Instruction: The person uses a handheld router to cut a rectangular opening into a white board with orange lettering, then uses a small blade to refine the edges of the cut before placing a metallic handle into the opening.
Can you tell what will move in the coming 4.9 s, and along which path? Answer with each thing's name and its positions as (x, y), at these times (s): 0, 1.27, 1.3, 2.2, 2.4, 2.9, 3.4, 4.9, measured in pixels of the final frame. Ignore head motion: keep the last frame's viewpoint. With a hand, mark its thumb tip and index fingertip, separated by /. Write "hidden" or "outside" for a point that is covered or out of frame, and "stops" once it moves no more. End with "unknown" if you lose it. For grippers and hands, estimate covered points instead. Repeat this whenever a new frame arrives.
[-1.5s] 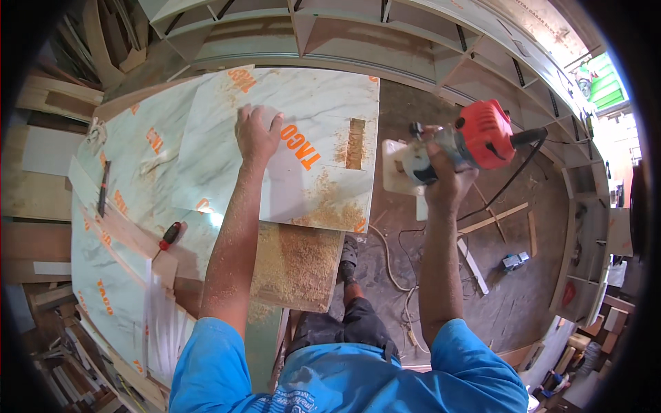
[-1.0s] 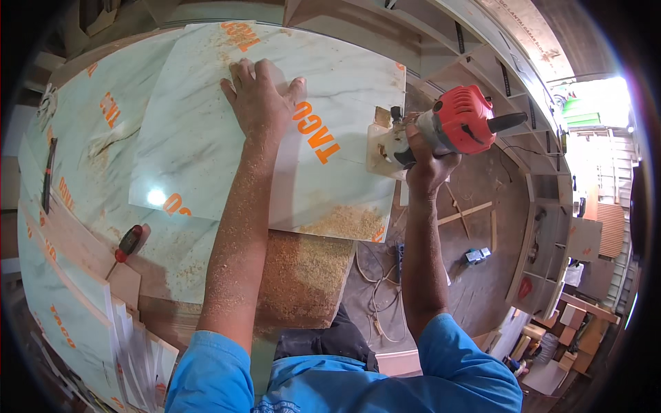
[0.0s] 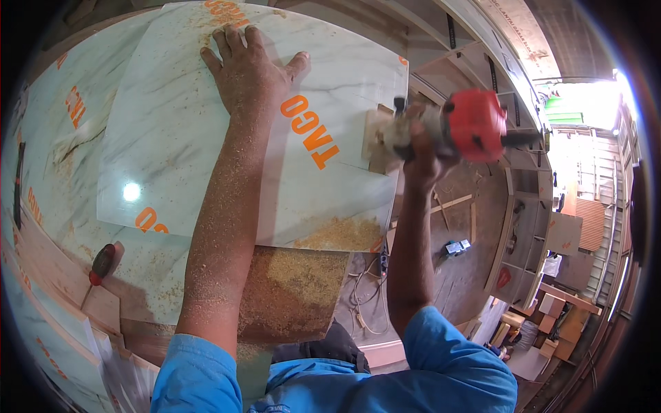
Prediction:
red and silver handheld router: (442, 132) (432, 126) (432, 134) (442, 129) (444, 133) (444, 98) (431, 89) (440, 170)
left hand: (300, 58)/(247, 30) (297, 58)/(247, 30) (297, 58)/(247, 29) (299, 60)/(248, 31) (298, 57)/(246, 30) (299, 59)/(249, 30) (298, 58)/(246, 28) (287, 49)/(240, 22)
right hand: (415, 125)/(432, 108) (404, 128)/(420, 114) (406, 129)/(423, 114) (414, 120)/(432, 105) (417, 126)/(434, 108) (420, 91)/(439, 80) (406, 80)/(430, 71) (411, 170)/(427, 143)

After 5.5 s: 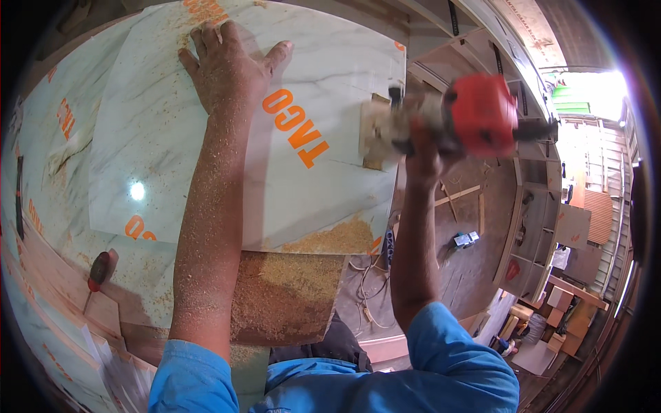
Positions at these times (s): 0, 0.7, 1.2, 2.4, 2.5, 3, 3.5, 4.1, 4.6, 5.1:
red and silver handheld router: (442, 122) (516, 179) (426, 267) (441, 243) (449, 241) (452, 306) outside outside (198, 346) (175, 303)
left hand: (284, 50)/(227, 24) (260, 50)/(232, 34) (244, 156)/(216, 123) (374, 127)/(367, 96) (389, 152)/(382, 130) (497, 316)/(488, 297) outside outside outside/(189, 411) outside
right hand: (409, 117)/(433, 100) (501, 169)/(509, 165) (432, 261)/(427, 258) (444, 237)/(438, 237) (449, 237)/(442, 236) (428, 326)/(452, 284) outside/(321, 406) outside/(240, 411) (165, 338)/(177, 329) (152, 305)/(160, 301)

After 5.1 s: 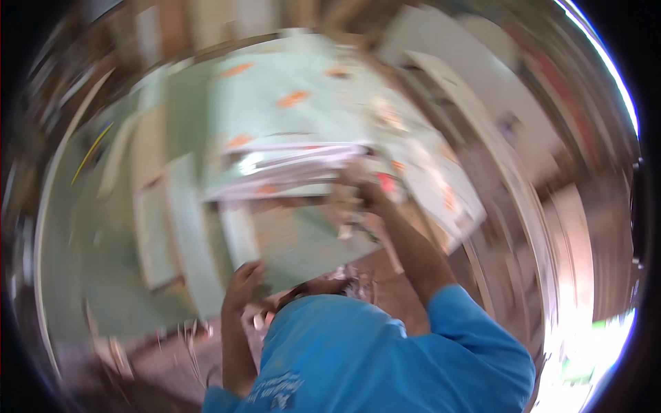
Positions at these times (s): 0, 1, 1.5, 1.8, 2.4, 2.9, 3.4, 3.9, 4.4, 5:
rectangular metallic recessed handle: (517, 184) (517, 184) (517, 184) (517, 184) (517, 184) (517, 184) (517, 184) (517, 184) (517, 184) (513, 165)
left hand: (261, 268)/(264, 265) (315, 302)/(310, 300) (367, 319)/(358, 316) (381, 324)/(372, 319) (450, 285)/(446, 282) (444, 282)/(437, 280) (461, 285)/(454, 288) (465, 261)/(460, 264) (468, 248)/(462, 252) (474, 260)/(473, 266)
right hand: (358, 182)/(355, 188) outside (380, 407)/(382, 406) (393, 396)/(389, 399) (429, 385)/(425, 385) (460, 351)/(457, 354) (494, 317)/(494, 319) (518, 239)/(516, 241) (513, 190)/(513, 194) (510, 165)/(506, 164)

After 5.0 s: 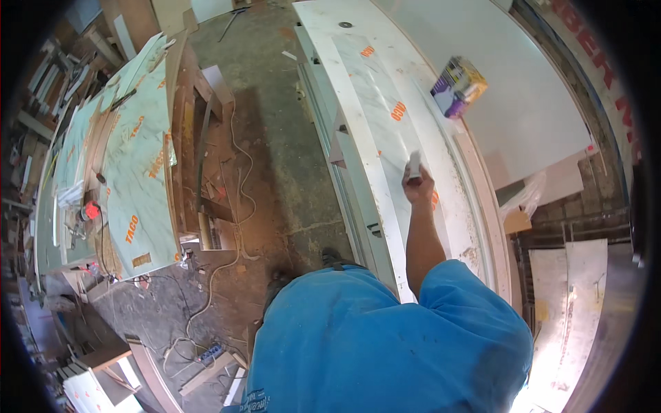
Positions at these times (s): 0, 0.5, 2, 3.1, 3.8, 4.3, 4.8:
rectangular metallic recessed handle: (415, 165) (312, 160) (137, 263) (140, 262) stops
left hand: (266, 314)/(267, 320) (219, 296)/(222, 300) (145, 256)/(147, 256) (144, 257)/(148, 256) (150, 253)/(157, 254) (148, 256)/(156, 257) (148, 259)/(161, 267)
right hand: (422, 165)/(414, 161) (334, 150)/(327, 151) (149, 254)/(146, 246) (154, 251)/(157, 246) (157, 253)/(161, 239) (155, 255)/(160, 241) (157, 262)/(157, 248)

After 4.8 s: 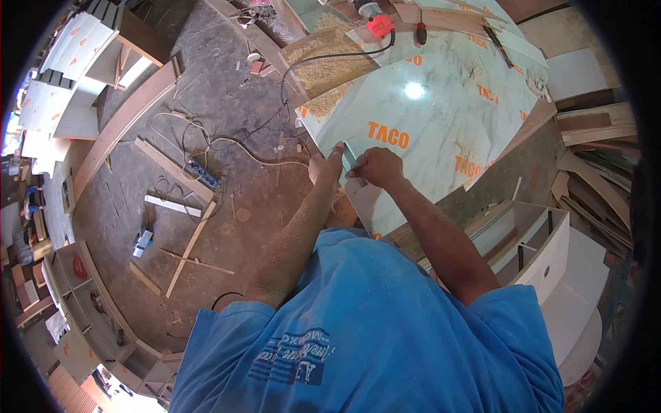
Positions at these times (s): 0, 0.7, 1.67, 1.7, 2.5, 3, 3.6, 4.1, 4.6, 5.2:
rectangular metallic recessed handle: (349, 162) (348, 166) (324, 158) (322, 158) (344, 159) (335, 155) (429, 187) (419, 235) (423, 230) (422, 228)
left hand: (339, 145)/(327, 157) (337, 143)/(329, 145) (331, 163)/(322, 168) (329, 163)/(319, 168) (302, 134)/(299, 144) (325, 136)/(323, 142) (329, 159)/(321, 151) (355, 205)/(359, 180) (358, 201)/(358, 187) (353, 202)/(352, 188)
right hand: (349, 179)/(365, 172) (350, 155)/(366, 158) (432, 230)/(433, 237) (432, 231)/(433, 238) (347, 171)/(345, 167) (338, 160)/(346, 160) (422, 189)/(429, 191) (419, 230)/(423, 231) (422, 226)/(425, 226) (423, 223)/(424, 224)

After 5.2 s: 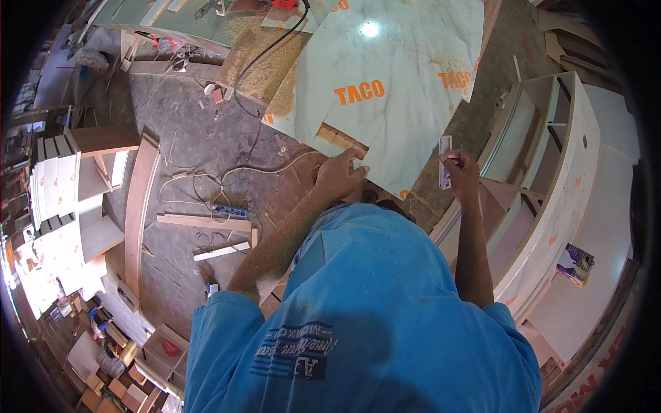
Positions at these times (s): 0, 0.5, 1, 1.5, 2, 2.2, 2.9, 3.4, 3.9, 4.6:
rectangular metallic recessed handle: (445, 162) (451, 167) (445, 167) (445, 171) (436, 177) (445, 172) (490, 144) (422, 136) (445, 167) (422, 149)
left hand: (365, 174)/(358, 160) (340, 165)/(320, 127) (344, 152)/(321, 124) (349, 153)/(320, 128) (332, 142)/(330, 151) (300, 153)/(301, 167) (250, 169)/(252, 175) (323, 162)/(317, 154) (359, 185)/(362, 158) (332, 167)/(314, 132)
right hand: (443, 157)/(445, 157) (448, 161)/(452, 162) (442, 162)/(445, 161) (442, 166)/(444, 165) (434, 173)/(437, 171) (444, 174)/(447, 173) (492, 144)/(496, 139) (419, 140)/(424, 135) (444, 169)/(448, 165) (420, 160)/(426, 153)

